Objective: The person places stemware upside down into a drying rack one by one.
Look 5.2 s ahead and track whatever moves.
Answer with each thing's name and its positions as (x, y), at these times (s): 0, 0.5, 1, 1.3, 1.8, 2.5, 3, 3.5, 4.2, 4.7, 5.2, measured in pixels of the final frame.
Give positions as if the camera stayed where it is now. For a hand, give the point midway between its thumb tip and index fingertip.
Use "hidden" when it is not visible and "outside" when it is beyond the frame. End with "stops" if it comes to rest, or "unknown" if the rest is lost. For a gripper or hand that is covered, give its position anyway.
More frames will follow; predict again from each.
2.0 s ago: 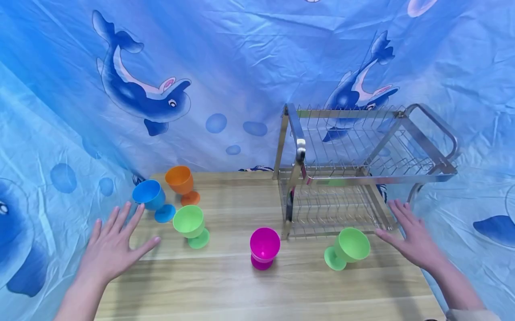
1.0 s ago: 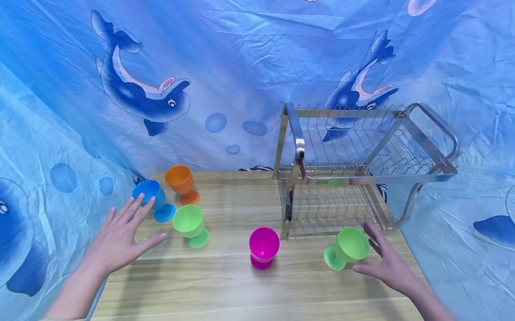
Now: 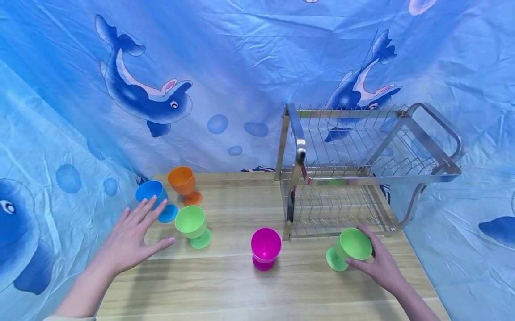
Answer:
light green plastic goblet: (350, 248) (347, 236) (334, 222) (314, 215) (293, 207) (281, 203) (276, 203) (265, 210) (255, 207) (252, 202) (249, 197)
left hand: (162, 222) (179, 221) (218, 221) (239, 222) (259, 218) (256, 212) (251, 211) (239, 216) (227, 215) (223, 201) (185, 198)
right hand: (350, 244) (355, 231) (348, 216) (330, 210) (305, 202) (295, 198) (294, 201) (291, 211) (273, 212) (273, 206) (266, 202)

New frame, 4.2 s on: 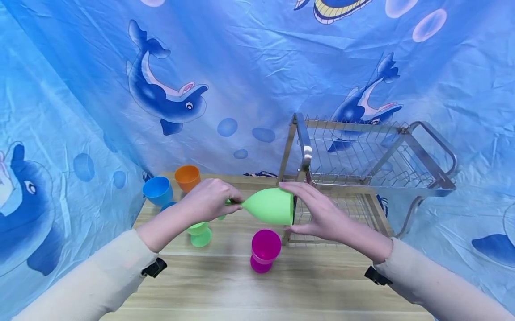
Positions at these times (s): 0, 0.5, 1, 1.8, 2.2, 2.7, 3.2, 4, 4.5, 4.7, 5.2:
light green plastic goblet: (262, 205) (261, 200) (257, 196) (252, 191) (253, 193) (252, 192) (251, 192) (249, 189) (250, 165) (257, 148) (293, 114)
left hand: (236, 211) (234, 197) (199, 192) (224, 193) (239, 184) (245, 186) (245, 189) (245, 186) (248, 164) (256, 148) (294, 114)
right hand: (279, 210) (280, 206) (273, 202) (270, 199) (270, 199) (269, 199) (266, 200) (265, 200) (290, 211) (318, 203) (417, 161)

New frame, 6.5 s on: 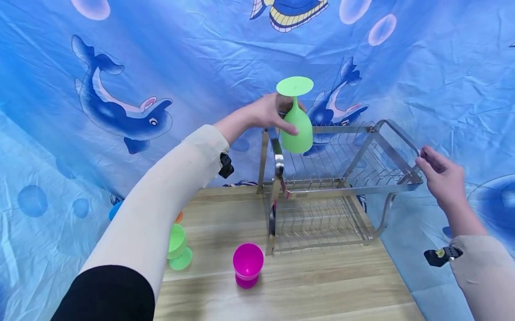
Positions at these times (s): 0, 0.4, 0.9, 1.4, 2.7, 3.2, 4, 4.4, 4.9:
magenta plastic goblet: (248, 265) (248, 265) (248, 265) (248, 265) (248, 265) (248, 265) (248, 265) (248, 262) (232, 251)
left hand: (298, 121) (297, 125) (297, 131) (295, 127) (220, 205) (218, 236) (241, 258) (245, 261) (221, 245)
right hand: (423, 153) (421, 153) (421, 153) (421, 153) (426, 184) (382, 227) (315, 239) (298, 243) (281, 253)

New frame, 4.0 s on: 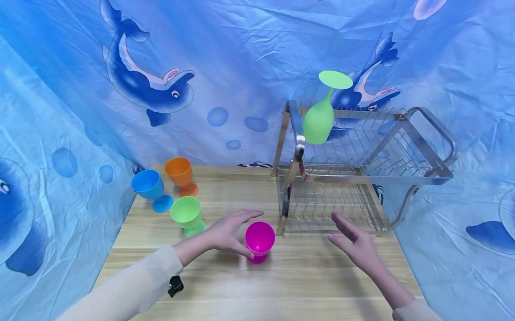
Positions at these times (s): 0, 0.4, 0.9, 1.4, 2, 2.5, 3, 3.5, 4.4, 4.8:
magenta plastic goblet: (260, 242) (260, 241) (245, 230) (243, 220) (247, 216) (250, 219) (255, 221) (254, 219) (237, 216) (235, 210)
left hand: (254, 237) (257, 240) (236, 223) (229, 212) (232, 209) (233, 215) (242, 230) (239, 226) (216, 221) (212, 219)
right hand: (329, 226) (312, 228) (294, 236) (260, 235) (256, 230) (262, 228) (269, 224) (267, 222) (273, 226) (252, 231)

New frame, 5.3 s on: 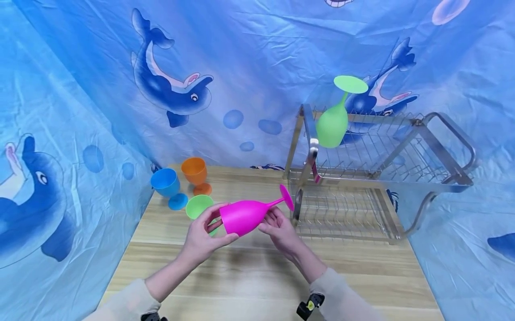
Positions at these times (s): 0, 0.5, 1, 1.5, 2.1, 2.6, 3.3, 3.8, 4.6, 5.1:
magenta plastic goblet: (250, 215) (250, 214) (253, 214) (254, 214) (264, 211) (296, 215) (368, 190) (399, 150) (389, 116) (377, 124)
left hand: (227, 220) (228, 220) (231, 220) (233, 220) (237, 206) (279, 162) (309, 153) stops
right hand: (256, 216) (251, 211) (250, 212) (253, 211) (262, 210) (294, 214) (367, 190) (395, 149) (384, 113) (372, 121)

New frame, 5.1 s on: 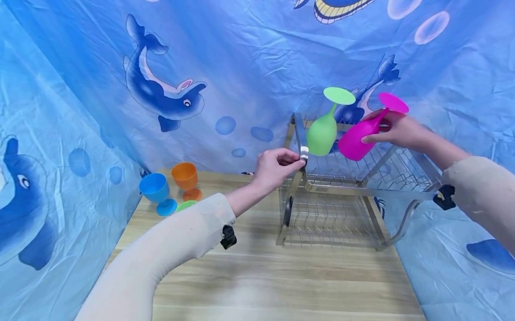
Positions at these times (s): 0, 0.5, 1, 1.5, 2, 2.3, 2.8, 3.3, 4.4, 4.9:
light green plastic goblet: (186, 205) (186, 205) (186, 205) (186, 205) (186, 205) (186, 205) (186, 205) (186, 205) (193, 218) (205, 218)
left hand: (299, 162) (299, 162) (299, 162) (299, 161) (285, 156) (249, 158) (195, 185) (183, 206) (189, 213) (198, 211)
right hand: (360, 130) (357, 130) (369, 129) (396, 143) (395, 168) (380, 196) (339, 226) (308, 235) (292, 239) (271, 238)

